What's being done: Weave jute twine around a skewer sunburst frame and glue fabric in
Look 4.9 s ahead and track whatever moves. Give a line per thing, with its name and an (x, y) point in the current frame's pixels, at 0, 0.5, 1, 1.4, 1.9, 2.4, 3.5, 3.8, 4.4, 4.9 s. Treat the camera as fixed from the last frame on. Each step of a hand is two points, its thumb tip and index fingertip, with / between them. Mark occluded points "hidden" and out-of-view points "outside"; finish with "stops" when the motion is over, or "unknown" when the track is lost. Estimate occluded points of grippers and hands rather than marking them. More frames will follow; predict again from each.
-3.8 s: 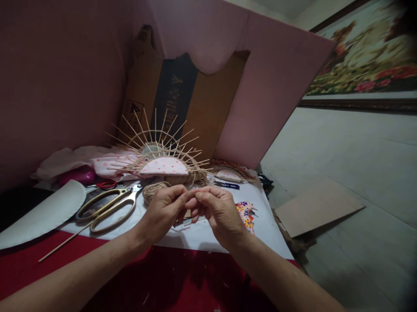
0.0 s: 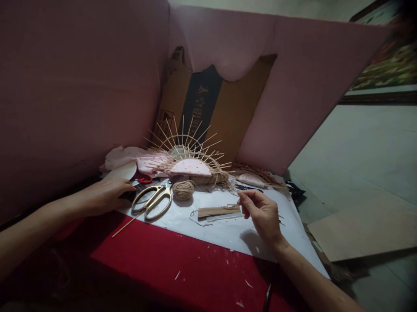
small white cardboard semicircle: hidden hidden (136, 179) (144, 160) (230, 183) (240, 180) (267, 202) stops
floral hot glue gun: hidden hidden hidden hidden (272, 218) (280, 213) (272, 219) (270, 221) hidden hidden
large white cardboard semicircle: hidden (119, 173) (120, 170) (120, 168) (121, 164) stops
right hand: (240, 193)/(239, 198) (240, 193)/(240, 199) (238, 195)/(237, 199) (244, 192)/(242, 193) (278, 209)/(283, 215) (284, 230)/(285, 218) (282, 239)/(279, 219) (277, 237)/(280, 219) (235, 195)/(234, 185) (211, 172)/(209, 176)

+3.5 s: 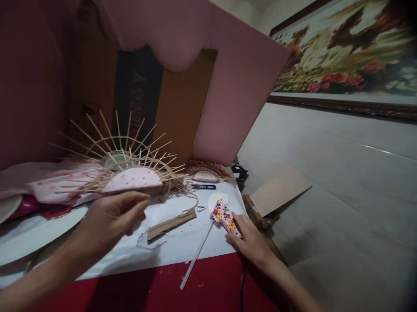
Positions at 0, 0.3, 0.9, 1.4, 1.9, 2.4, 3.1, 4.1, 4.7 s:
skewer sunburst frame with pink dotted fabric: (133, 178) (133, 178) (133, 178) (133, 178) (134, 176) (144, 166) (157, 159) (123, 154) (113, 164)
jute twine strand: hidden hidden hidden hidden hidden hidden hidden (190, 164) (184, 179)
left hand: (151, 203)/(151, 204) (107, 183)/(112, 184) (130, 220)/(133, 202) (100, 192)/(100, 189) (108, 188)/(106, 183) (112, 183)/(112, 172) (148, 175)/(147, 169) (127, 167)/(123, 153) (153, 171)/(156, 163)
right hand: (230, 232)/(228, 213) (227, 230)/(229, 212) (187, 209)/(186, 197) (160, 186)/(158, 191) (160, 183)/(154, 185) (162, 174)/(162, 175) (175, 164)/(175, 162) (190, 167)/(187, 163) (182, 178)/(180, 184)

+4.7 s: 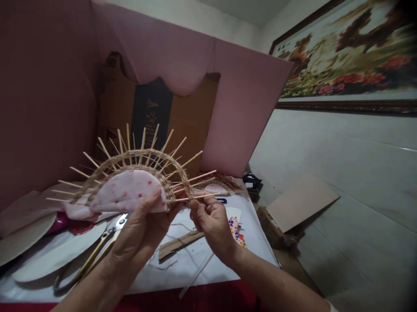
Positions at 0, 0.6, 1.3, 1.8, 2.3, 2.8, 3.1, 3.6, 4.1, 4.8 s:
skewer sunburst frame with pink dotted fabric: (130, 187) (122, 190) (128, 188) (140, 191) (137, 191) (136, 191) (135, 190) (138, 190) (136, 192) (135, 194)
jute twine strand: (193, 198) (186, 205) (194, 205) (200, 199) (199, 196) (203, 202) (198, 202) (187, 193) (187, 190) (198, 196)
left hand: (165, 191)/(167, 183) (156, 195)/(153, 192) (159, 196)/(160, 193) (163, 200)/(163, 195) (163, 198)/(160, 195) (163, 198)/(160, 194) (164, 198)/(165, 197) (170, 201)/(173, 199) (168, 206)/(175, 199) (165, 204)/(169, 196)
right hand: (191, 197)/(190, 202) (188, 211)/(187, 220) (202, 203)/(205, 208) (202, 196)/(207, 201) (205, 192)/(210, 198) (214, 201)/(216, 207) (208, 198)/(208, 202) (190, 190)/(189, 194) (192, 187)/(191, 190) (209, 193)/(207, 194)

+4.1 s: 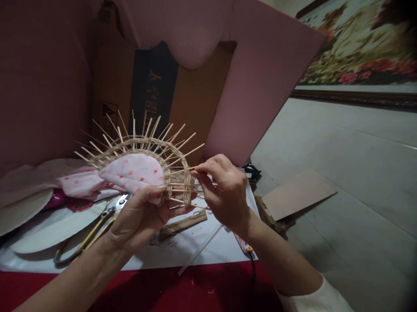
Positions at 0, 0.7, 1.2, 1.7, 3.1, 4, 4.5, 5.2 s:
skewer sunburst frame with pink dotted fabric: (135, 173) (134, 175) (130, 175) (139, 176) (133, 171) (136, 171) (143, 171) (147, 173)
jute twine strand: (192, 174) (203, 182) (204, 182) (194, 186) (195, 185) (196, 183) (204, 180) (201, 181)
left hand: (170, 190)/(177, 183) (166, 188)/(171, 179) (163, 187)/(164, 182) (169, 194)/(179, 189) (179, 195)/(192, 195) (176, 196)/(188, 196) (175, 198)/(188, 198) (175, 203)/(191, 191)
right hand: (198, 171)/(196, 175) (215, 179)/(213, 180) (219, 180)/(214, 181) (196, 182)/(194, 186) (194, 180)/(197, 191) (199, 179)/(197, 183) (209, 179)/(210, 176) (199, 178)/(203, 182)

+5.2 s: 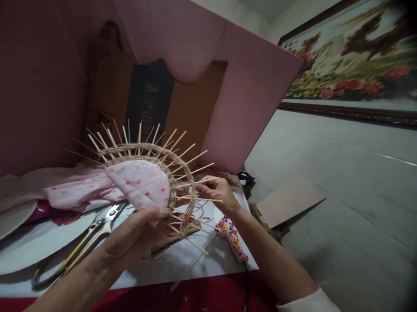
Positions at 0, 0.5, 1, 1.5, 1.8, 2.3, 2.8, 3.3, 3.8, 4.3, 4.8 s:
skewer sunburst frame with pink dotted fabric: (142, 183) (141, 178) (150, 182) (153, 183) (152, 189) (149, 198) (144, 195) (150, 179) (148, 186) (148, 192) (147, 193)
jute twine strand: (196, 190) (202, 182) (198, 192) (204, 187) (206, 194) (194, 194) (195, 187) (204, 179) (204, 177) (202, 180) (202, 180)
left hand: (170, 213)/(186, 200) (170, 210)/(183, 213) (177, 216)/(190, 216) (171, 216)/(187, 209) (159, 222)/(176, 214) (153, 232)/(174, 222) (153, 230)/(174, 225) (160, 218)/(180, 206) (163, 224)/(179, 215) (161, 226)/(177, 216) (162, 228)/(180, 216)
right hand: (194, 187)/(198, 191) (211, 178)/(212, 182) (200, 190)/(200, 188) (212, 182)/(211, 182) (212, 185)/(215, 184) (191, 197)/(194, 201) (199, 181)/(202, 185) (209, 167)/(209, 170) (210, 163)/(211, 168) (207, 166)/(209, 171) (208, 165)/(208, 169)

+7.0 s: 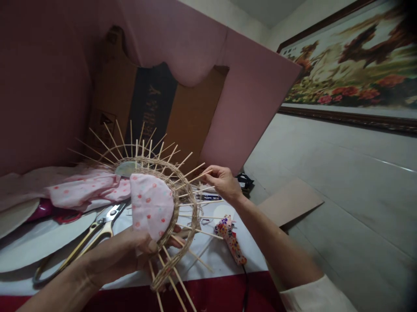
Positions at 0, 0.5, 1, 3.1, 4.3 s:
skewer sunburst frame with pink dotted fabric: (154, 204) (157, 208) (158, 209) (168, 223) (171, 229)
jute twine strand: (199, 185) (199, 186) (209, 190) (207, 184) (212, 191)
left hand: (157, 246)/(180, 234) (155, 259)/(182, 247) (158, 255)/(182, 246) (154, 280)/(173, 258) (149, 288)/(168, 266)
right hand: (199, 175)/(202, 179) (195, 176)/(201, 181) (213, 170)/(216, 171) (205, 167)/(208, 164) (206, 172)/(213, 169)

